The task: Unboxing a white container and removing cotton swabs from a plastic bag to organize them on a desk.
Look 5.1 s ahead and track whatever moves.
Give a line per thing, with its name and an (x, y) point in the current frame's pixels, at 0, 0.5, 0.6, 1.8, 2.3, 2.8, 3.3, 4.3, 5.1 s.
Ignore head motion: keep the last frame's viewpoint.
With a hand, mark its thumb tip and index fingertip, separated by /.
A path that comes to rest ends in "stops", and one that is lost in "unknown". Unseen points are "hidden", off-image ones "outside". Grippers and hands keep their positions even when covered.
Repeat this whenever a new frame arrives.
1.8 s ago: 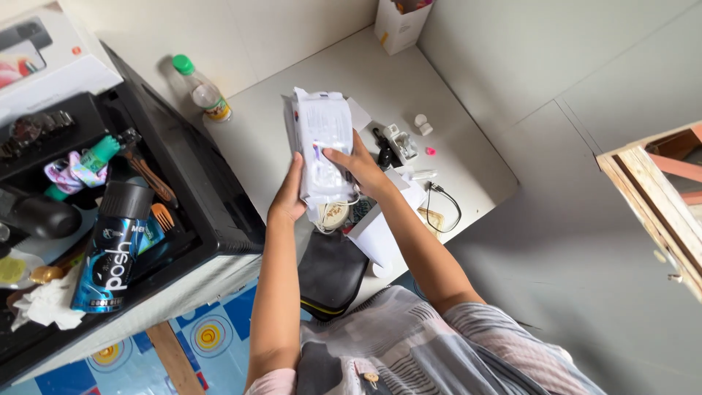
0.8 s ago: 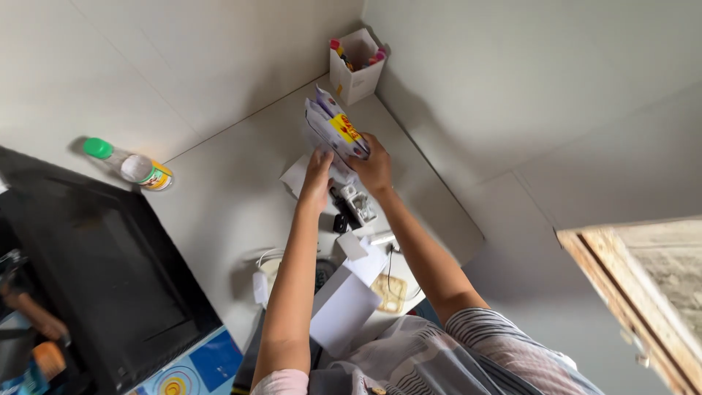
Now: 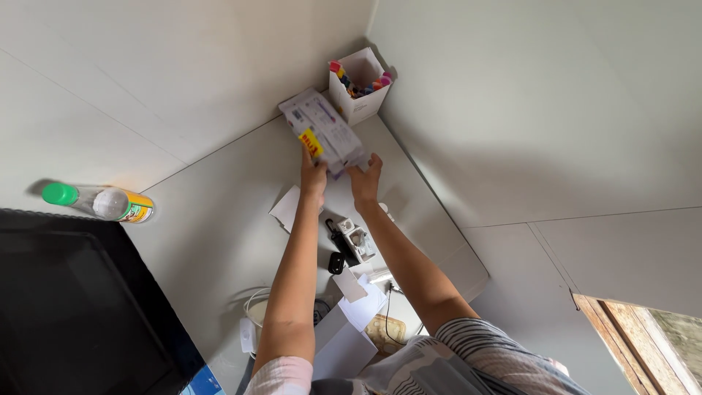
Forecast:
pale purple wet wipes pack: (322, 132) (324, 123) (324, 123) (310, 117) (312, 115) (311, 117) (310, 126) hidden hidden
white cardboard box: (343, 340) (343, 340) (343, 340) (343, 340) (343, 340) (343, 340) (343, 340) (345, 316) (314, 306)
left hand: (326, 159)/(302, 136) (333, 154)/(308, 129) (332, 154)/(306, 131) (300, 154)/(284, 137) (301, 144)/(276, 133) (311, 154)/(280, 155) (283, 207)/(278, 196) outside/(329, 338) (250, 388)/(264, 324)
right hand: (349, 164)/(377, 154) (334, 163)/(351, 144) (336, 162)/(352, 144) (323, 139)/(341, 127) (343, 130)/(362, 107) (341, 139)/(359, 121) (288, 203)/(284, 189) (355, 305)/(362, 296) (347, 323)/(398, 286)

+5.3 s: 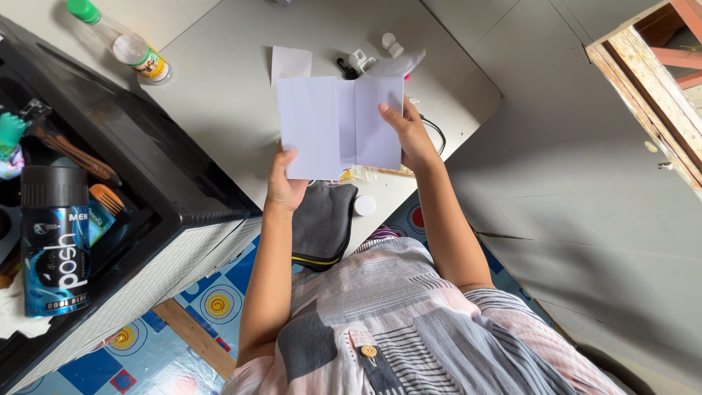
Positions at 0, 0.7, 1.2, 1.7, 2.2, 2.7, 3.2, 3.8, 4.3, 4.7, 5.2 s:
white cardboard box: (340, 126) (320, 127) (341, 134) (342, 129) (356, 145) (355, 159) (339, 142) (316, 133) (316, 123) (319, 130) (320, 137)
left hand: (292, 150)/(292, 126) (267, 156)/(288, 131) (308, 154)/(329, 142) (302, 149)/(319, 112) (331, 150)/(335, 116) (329, 151)/(310, 100) (311, 135)/(298, 103) (292, 118)/(268, 100) (295, 127)/(263, 102) (289, 135)/(259, 117) (298, 138)/(252, 130)
right hand: (376, 103)/(380, 84) (391, 97)/(375, 97) (367, 113)/(380, 79) (374, 113)/(379, 67) (394, 103)/(369, 101) (384, 109)/(354, 117) (385, 113)/(361, 91) (353, 128)/(333, 104) (355, 146)/(337, 118) (374, 122)/(382, 96) (371, 136)/(376, 116)

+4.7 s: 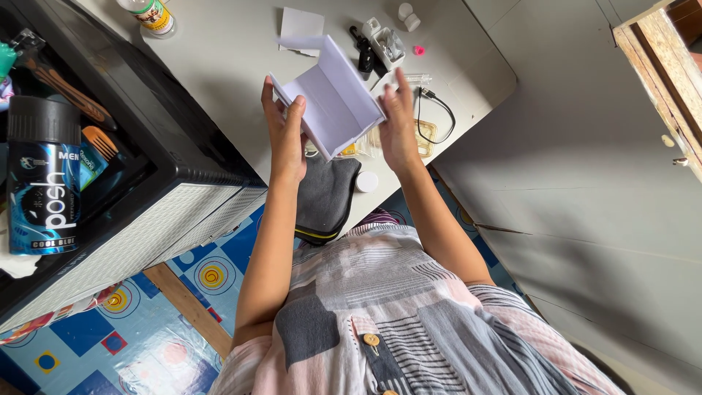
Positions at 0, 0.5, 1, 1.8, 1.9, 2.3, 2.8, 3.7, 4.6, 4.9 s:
white cardboard box: (328, 101) (327, 110) (303, 106) (308, 101) (311, 95) (318, 84) (301, 94) (223, 25) outside outside
left hand: (299, 98)/(268, 79) (307, 104)/(260, 93) (306, 106)/(259, 87) (336, 135)/(291, 96) (337, 137)/(291, 91) (282, 101)/(265, 88) (279, 109)/(264, 101) (251, 82)/(226, 61) (211, 16)/(177, 7) (217, 19)/(182, 17)
right hand: (389, 91)/(398, 68) (383, 108)/(391, 87) (317, 147)/(319, 112) (307, 134)/(326, 92) (310, 130)/(333, 90) (327, 107)/(357, 65) (334, 94)/(350, 74) (220, 49)/(236, 6) outside outside

